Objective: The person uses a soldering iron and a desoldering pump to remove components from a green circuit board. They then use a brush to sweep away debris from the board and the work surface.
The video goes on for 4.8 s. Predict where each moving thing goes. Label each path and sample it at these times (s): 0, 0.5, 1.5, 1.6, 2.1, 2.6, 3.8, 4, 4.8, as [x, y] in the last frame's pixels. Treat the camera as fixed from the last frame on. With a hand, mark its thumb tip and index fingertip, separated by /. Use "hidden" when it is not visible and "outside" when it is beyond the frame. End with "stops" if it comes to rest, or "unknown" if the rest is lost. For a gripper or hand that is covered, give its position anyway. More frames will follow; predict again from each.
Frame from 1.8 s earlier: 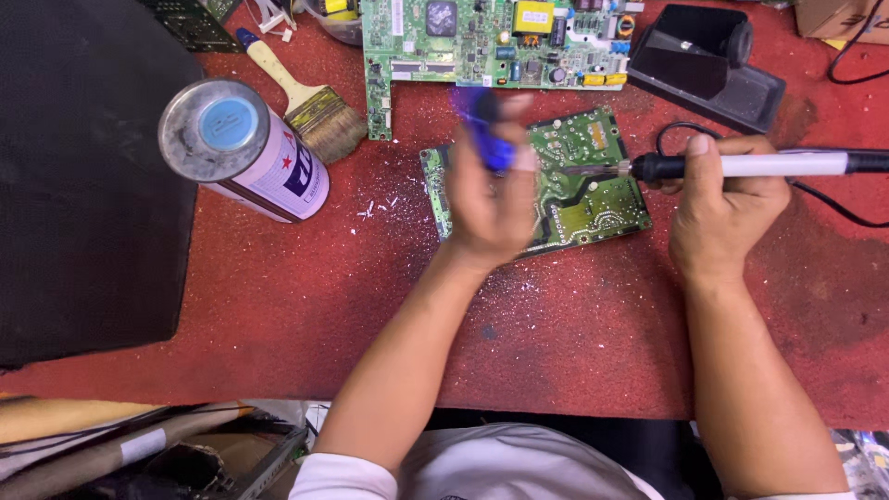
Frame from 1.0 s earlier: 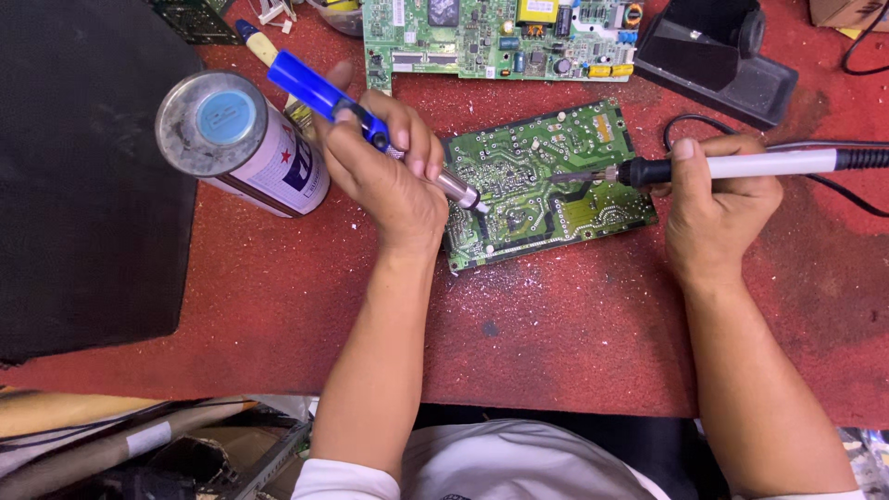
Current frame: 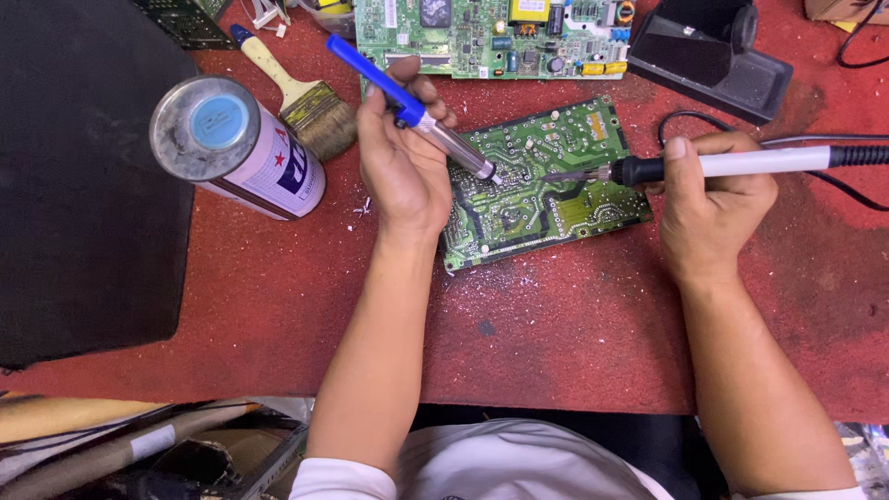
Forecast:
white and black soldering iron: [711, 165] [696, 171] [681, 170] [677, 171] [676, 171] [673, 177] [678, 171] [674, 178] [673, 161]
blue and silver desoldering pump: [414, 114] [437, 113] [448, 115] stops
left hand: [375, 94]/[415, 70] [397, 101]/[480, 106] [410, 99]/[483, 118] stops
right hand: [678, 136]/[683, 161] [662, 146]/[667, 167] [647, 146]/[651, 162] [643, 148]/[650, 163] [642, 150]/[652, 165] [632, 157]/[642, 167] [641, 147]/[648, 165] [637, 155]/[645, 173] [624, 150]/[629, 153]

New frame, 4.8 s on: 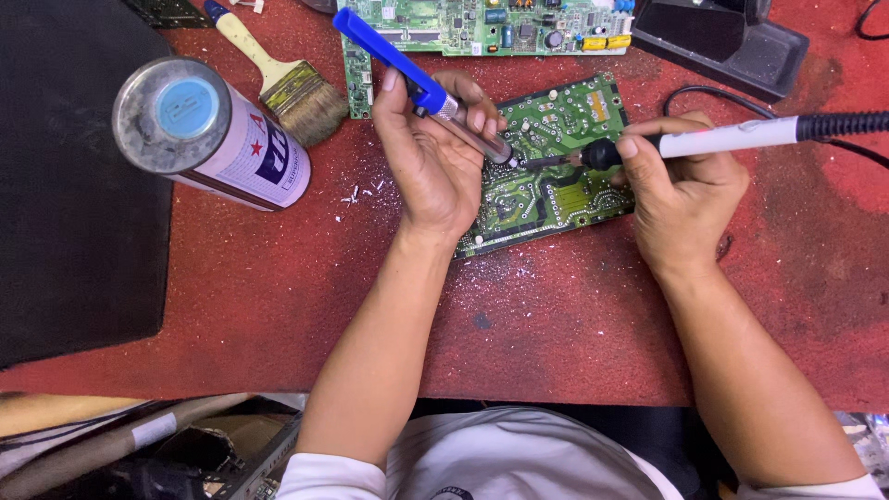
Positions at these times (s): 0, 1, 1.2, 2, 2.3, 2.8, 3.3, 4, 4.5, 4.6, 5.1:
white and black soldering iron: [678, 144] [677, 174] [678, 172] [681, 165] [718, 142] [759, 126] [754, 125] [747, 126] [745, 124] [744, 125] [710, 131]
blue and silver desoldering pump: [432, 97] [431, 100] [430, 99] [432, 101] [450, 104] [552, 83] [499, 73] [375, 107] [369, 115] [371, 110] [368, 95]
left hand: [390, 80]/[472, 100] [387, 83]/[473, 102] [388, 83]/[473, 103] [389, 86]/[474, 103] [416, 88]/[489, 111] [543, 119]/[572, 100] [505, 98]/[523, 43] [294, 117]/[415, 122] [325, 109]/[412, 142] [339, 96]/[409, 134] [332, 86]/[398, 79]
right hand: [625, 133]/[630, 136] [630, 142]/[642, 162] [634, 140]/[645, 164] [641, 131]/[646, 163] [680, 109]/[682, 139] [732, 88]/[717, 126] [723, 92]/[713, 121] [716, 93]/[705, 119] [717, 90]/[703, 117] [715, 90]/[703, 118] [675, 105]/[669, 115]

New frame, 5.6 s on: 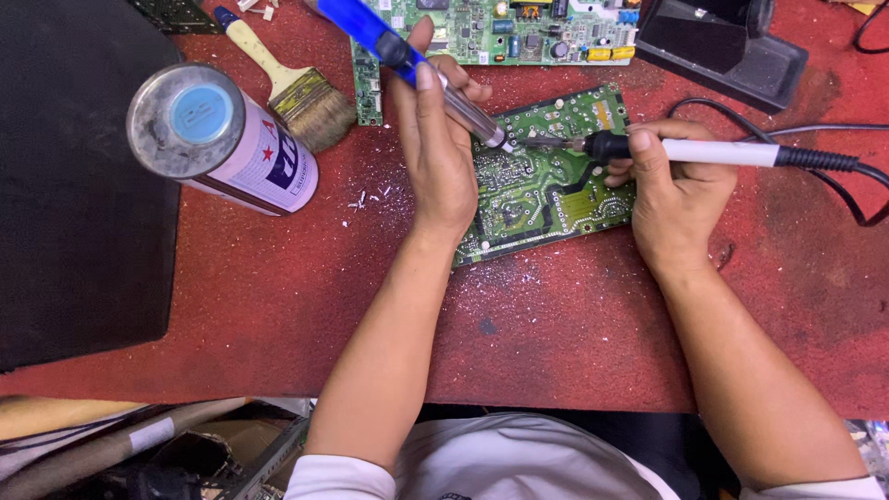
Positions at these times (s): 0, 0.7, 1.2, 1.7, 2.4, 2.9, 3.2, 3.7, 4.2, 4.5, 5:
white and black soldering iron: [678, 150] [674, 151] [674, 152] [673, 156] [675, 148] [736, 133] [761, 126] [834, 113] outside outside [875, 20]
blue and silver desoldering pump: [418, 71] [424, 67] [421, 65] [415, 65] [424, 63] [534, 82] [385, 95] [344, 95] [350, 101] [352, 103] [378, 91]
left hand: [421, 76]/[423, 28] [427, 73]/[435, 34] [421, 70]/[432, 30] [417, 70]/[429, 31] [427, 71]/[437, 30] [542, 109]/[546, 65] [308, 130]/[419, 105] [318, 87]/[350, 62] [308, 93]/[365, 71] [312, 96]/[372, 78] [360, 92]/[412, 80]
right hand: [638, 130]/[641, 135] [632, 132]/[635, 137] [631, 133]/[635, 139] [631, 135]/[635, 142] [633, 129]/[638, 137] [700, 102]/[688, 114] [727, 92]/[709, 104] [821, 70]/[780, 80] outside [888, 33]/[839, 56] [824, 2]/[758, 72]

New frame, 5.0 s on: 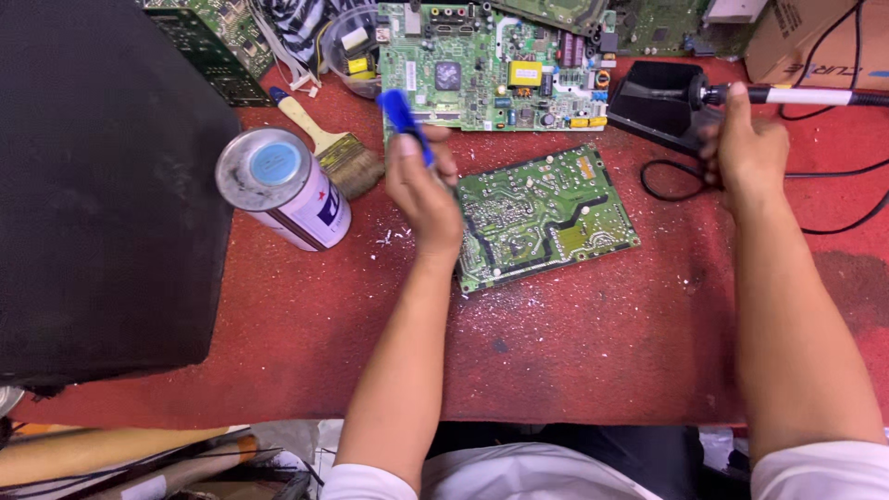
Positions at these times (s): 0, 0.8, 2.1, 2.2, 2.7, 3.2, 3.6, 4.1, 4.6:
blue and silver desoldering pump: [417, 143] [333, 175] [434, 146] [409, 151] [470, 172] [435, 156] [430, 166] [424, 164] [404, 150]
green circuit board with black traces: [536, 218] [536, 218] [536, 218] [536, 218] [546, 248] [524, 216] [529, 196] [532, 214] [522, 210]
paintbrush with cream and blue handle: [324, 140] [318, 134] [631, 136] [578, 144] [603, 202] [572, 178] [596, 180] [559, 151] [571, 139]
left hand: [405, 143]/[442, 135] [296, 181]/[352, 150] [418, 150]/[460, 153] [395, 153]/[441, 146] [490, 193]/[472, 204] [462, 177]/[447, 173] [447, 186]/[437, 185] [441, 175]/[434, 183] [434, 150]/[388, 132]
right hand: [740, 84]/[703, 133] [319, 129]/[334, 128] [590, 142]/[605, 129] [530, 147]/[551, 136] [575, 204]/[575, 201] [538, 176]/[545, 164] [554, 183]/[570, 176] [527, 149]/[529, 153] [536, 135]/[540, 139]

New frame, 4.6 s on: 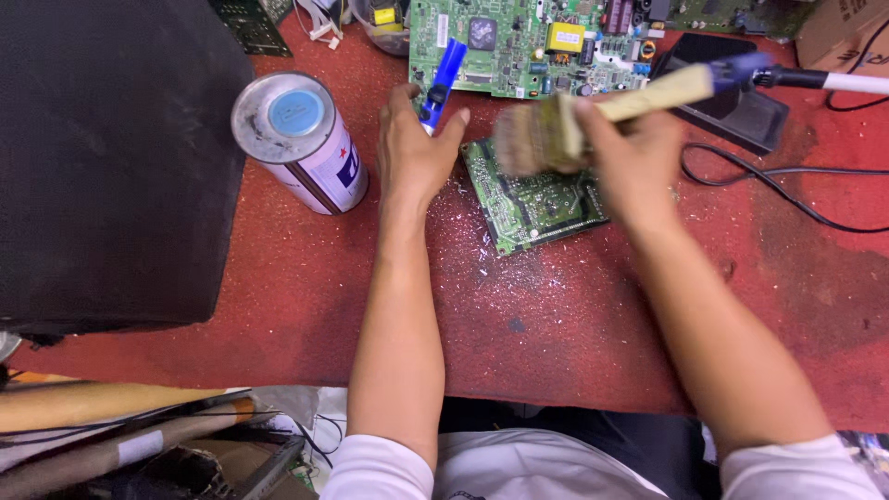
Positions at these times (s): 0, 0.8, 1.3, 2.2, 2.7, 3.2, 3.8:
blue and silver desoldering pump: [431, 111] [434, 111] [460, 104] [476, 119] [476, 122] [530, 169] [547, 197]
green circuit board with black traces: [553, 185] [565, 177] [565, 185] [571, 173] [564, 173] [583, 185] [583, 141]
paintbrush with cream and blue handle: [615, 110] [577, 147] [643, 110] [684, 159] [666, 137] [697, 164] [814, 167]
left hand: [464, 113]/[415, 91] [477, 136]/[403, 86] [508, 133]/[438, 69] [509, 155]/[450, 89] [508, 156]/[451, 86] [566, 193]/[532, 181] [548, 219]/[550, 185]
right hand: [578, 103]/[580, 109] [544, 149]/[549, 152] [607, 104]/[609, 105] [650, 168]/[652, 165] [634, 140]/[637, 134] [661, 163]/[665, 158] [793, 140]/[794, 145]

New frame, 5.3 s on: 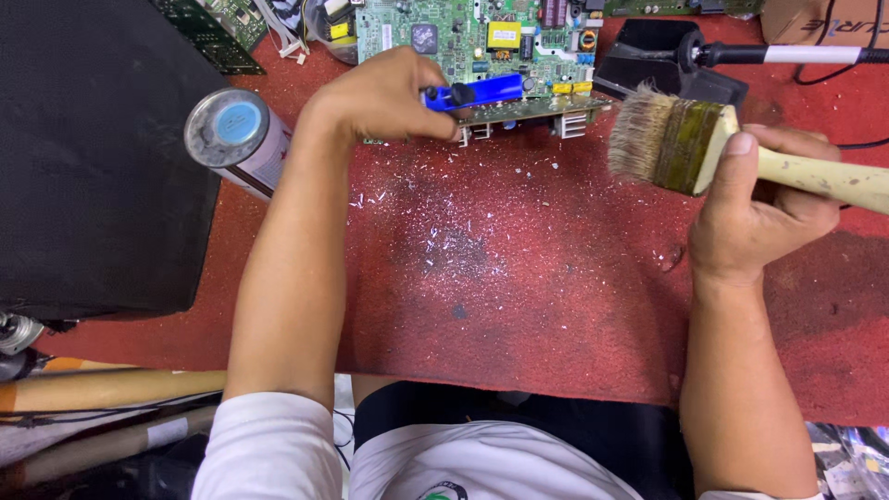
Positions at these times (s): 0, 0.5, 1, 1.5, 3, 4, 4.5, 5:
blue and silver desoldering pump: [442, 99] [410, 15] [413, 14] [417, 23] [465, 244] [416, 149] [417, 146] [422, 142]
green circuit board with black traces: [500, 115] [493, 58] [493, 56] [494, 59] [515, 161] stops
paintbrush with cream and blue handle: [757, 160] [763, 156] [721, 146] [681, 151] [731, 131] [605, 157] [635, 144] [647, 152]
left hand: [454, 137]/[447, 126] [445, 20]/outside [446, 14]/outside [450, 18]/[426, 0] [477, 232]/[471, 217] [442, 165]/[415, 124] [449, 157]/[414, 121] [443, 148]/[419, 126]
right hand: [747, 133]/[748, 138] [756, 128]/[756, 131] [691, 126]/[691, 133] [660, 136]/[663, 144] [739, 103]/[742, 115] [575, 145]/[583, 145] [612, 124]/[618, 127] [622, 134]/[623, 143]

